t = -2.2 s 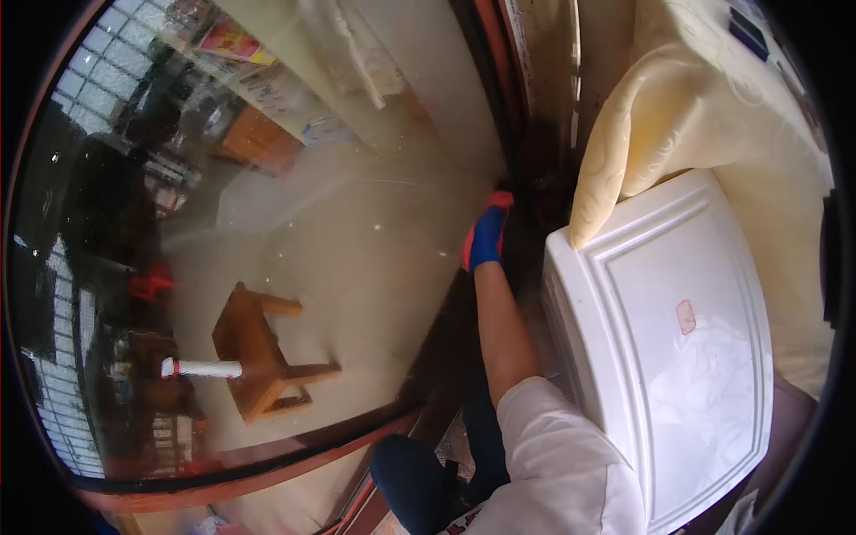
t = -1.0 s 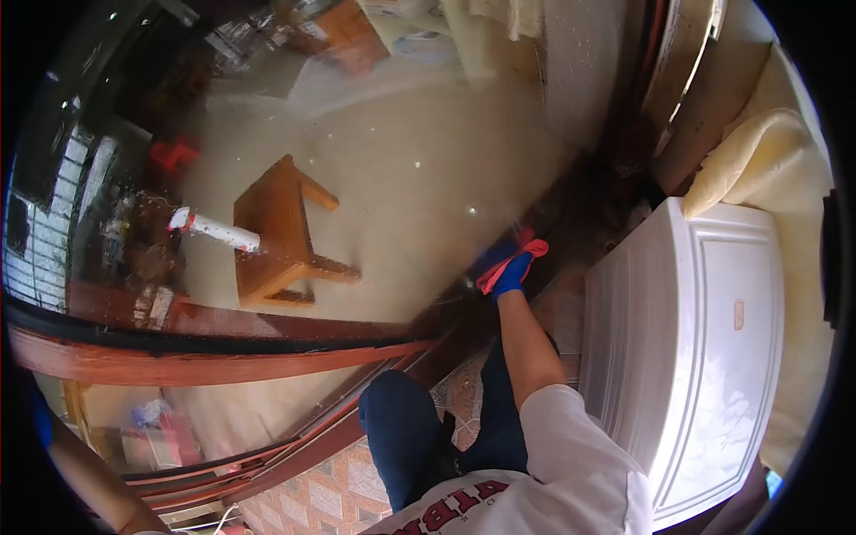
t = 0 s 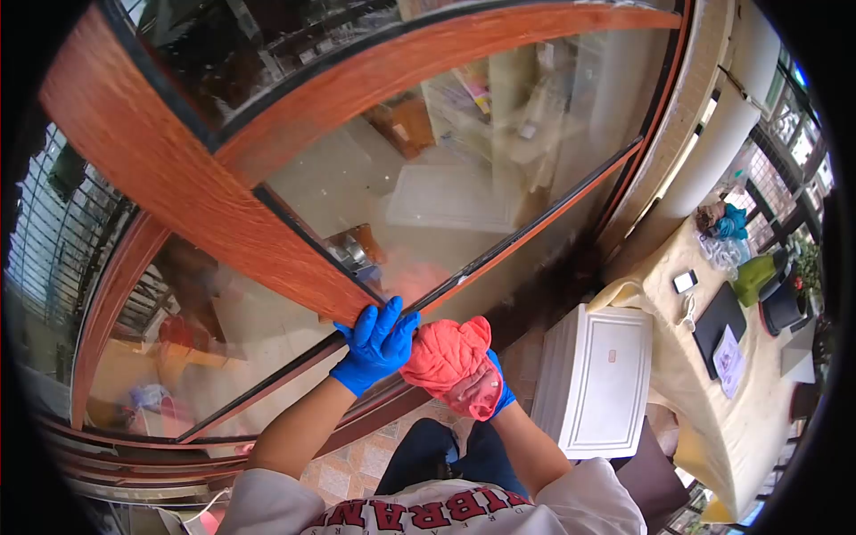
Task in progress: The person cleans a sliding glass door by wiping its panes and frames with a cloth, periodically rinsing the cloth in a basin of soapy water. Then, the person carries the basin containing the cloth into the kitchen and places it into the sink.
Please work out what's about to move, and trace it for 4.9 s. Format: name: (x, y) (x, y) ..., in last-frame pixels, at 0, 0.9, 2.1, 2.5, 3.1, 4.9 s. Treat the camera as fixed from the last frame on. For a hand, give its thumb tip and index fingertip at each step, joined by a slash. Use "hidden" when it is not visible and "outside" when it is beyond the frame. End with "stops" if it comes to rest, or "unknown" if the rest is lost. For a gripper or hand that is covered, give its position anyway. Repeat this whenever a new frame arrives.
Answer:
red cleaning cloth: (452, 361) (342, 477) hidden hidden hidden (171, 342)
left hand: (399, 325)/(410, 314) outside unknown
right hand: (473, 338)/(445, 336) (322, 475)/(323, 470) unknown

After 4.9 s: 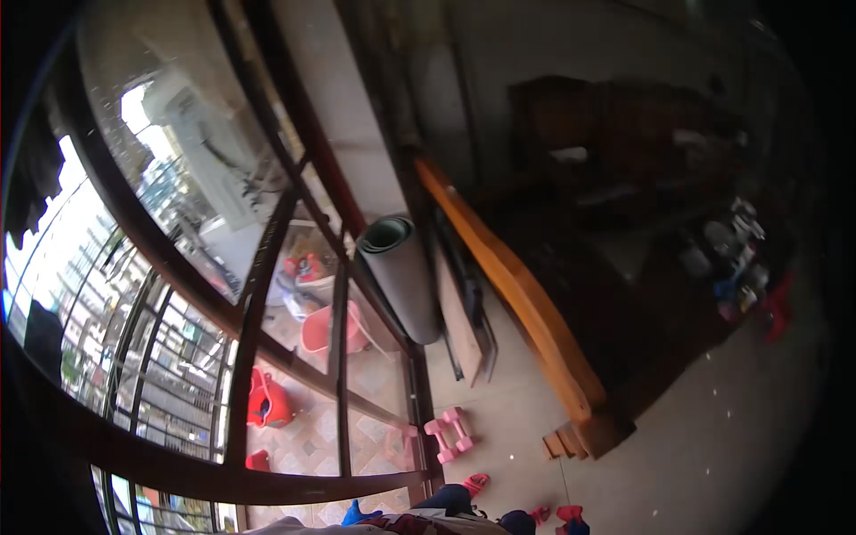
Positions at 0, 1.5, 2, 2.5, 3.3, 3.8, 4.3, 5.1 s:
left hand: (408, 489)/(403, 484) (754, 466)/(750, 466) unknown

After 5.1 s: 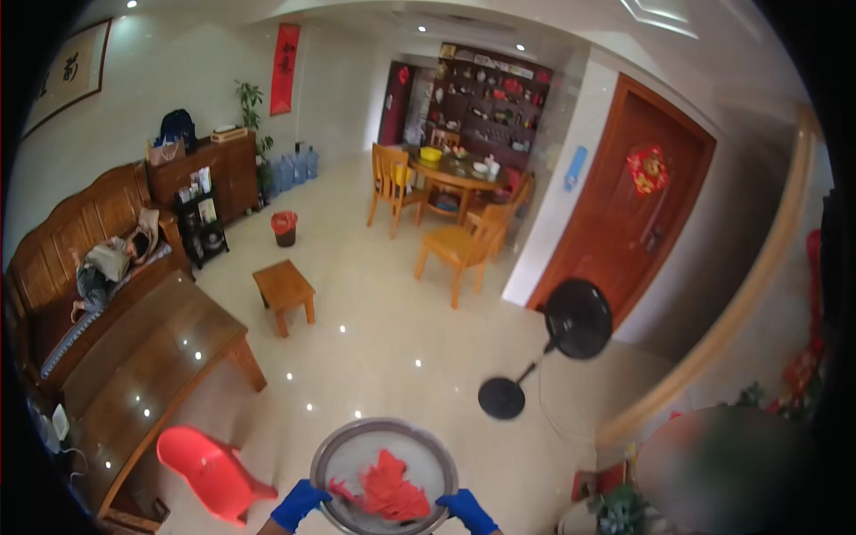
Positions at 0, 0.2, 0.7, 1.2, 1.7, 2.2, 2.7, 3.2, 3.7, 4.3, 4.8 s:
red cleaning cloth: (388, 488) (373, 374) (358, 214) (354, 163) (344, 145) (345, 127) (350, 118) (365, 116) (376, 114) (394, 112) (411, 113)
round metal basin: (384, 477) (372, 368) (357, 213) (350, 162) (342, 145) (343, 126) (349, 118) (364, 115) (375, 114) (393, 112) (410, 113)
left hand: (332, 493)/(332, 491) (327, 383)/(326, 388) (333, 215)/(331, 219) (339, 163)/(338, 166) (332, 142)/(330, 145) (334, 123)/(334, 125) (340, 118)/(339, 119) unknown
right hand: (438, 499)/(438, 501) (419, 383)/(420, 390) (382, 218)/(382, 224) (366, 165)/(368, 168) (354, 148)/(354, 152) (352, 130)/(353, 132) (356, 119)/(355, 121) unknown

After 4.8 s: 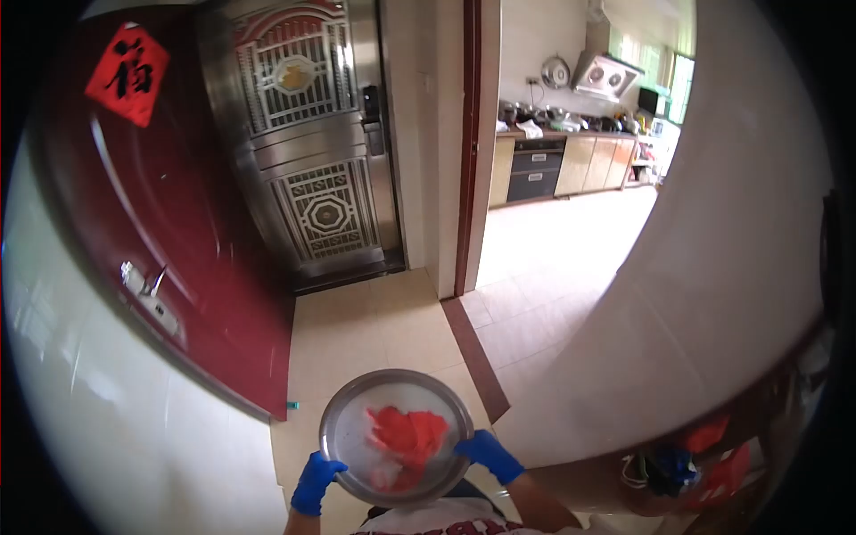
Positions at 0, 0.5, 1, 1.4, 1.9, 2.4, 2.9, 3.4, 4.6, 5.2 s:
red cleaning cloth: (407, 440) (461, 255) (534, 201) (578, 173) (622, 165) (662, 171) (691, 178) (707, 199) (721, 208) (722, 208)
round metal basin: (396, 437) (457, 253) (532, 197) (576, 171) (621, 164) (661, 170) (690, 177) (708, 197) (713, 211) (715, 210)
left hand: (343, 464)/(340, 459) (415, 257)/(414, 257) (504, 189)/(503, 192) (556, 165)/(555, 167) (607, 154)/(607, 157) (651, 158)/(652, 161) (681, 171)/(683, 175) (701, 189)/(702, 193) (707, 205)/(707, 208) (709, 205)/(709, 207)
right hand: (455, 447)/(460, 451) (489, 265)/(489, 274) (554, 212)/(553, 218) (594, 182)/(593, 187) (632, 174)/(630, 179) (668, 180)/(668, 184) (695, 180)/(700, 184) (704, 199)/(708, 198) (722, 209)/(722, 209) (723, 208)/(723, 210)

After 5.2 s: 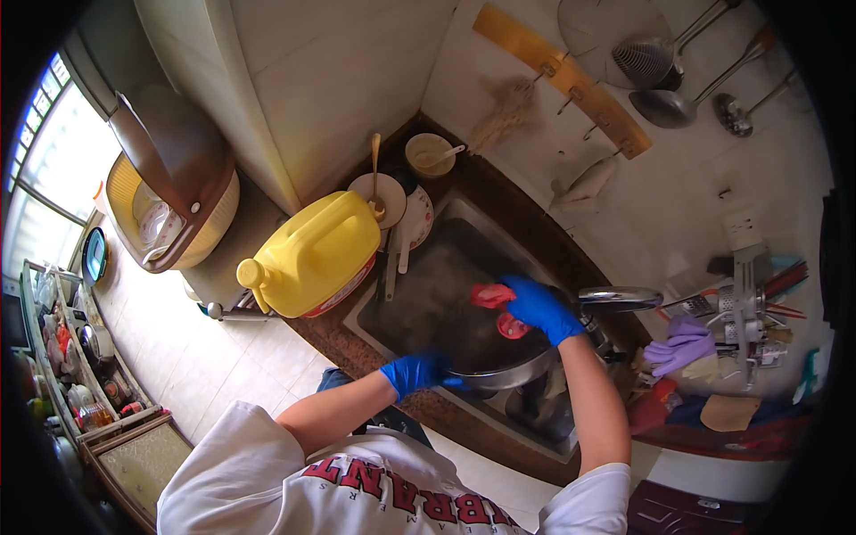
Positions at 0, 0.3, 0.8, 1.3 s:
red cleaning cloth: (499, 306) (484, 301) (490, 274) (479, 291)
round metal basin: (492, 341) (497, 300) (507, 273) (495, 292)
left hand: (454, 366)/(462, 365) (441, 317)/(445, 317) (450, 289)/(454, 292) (437, 310)/(442, 311)
right hand: (508, 309)/(494, 293) (531, 332)/(537, 327) (463, 324)/(471, 309) (481, 342)/(481, 326)

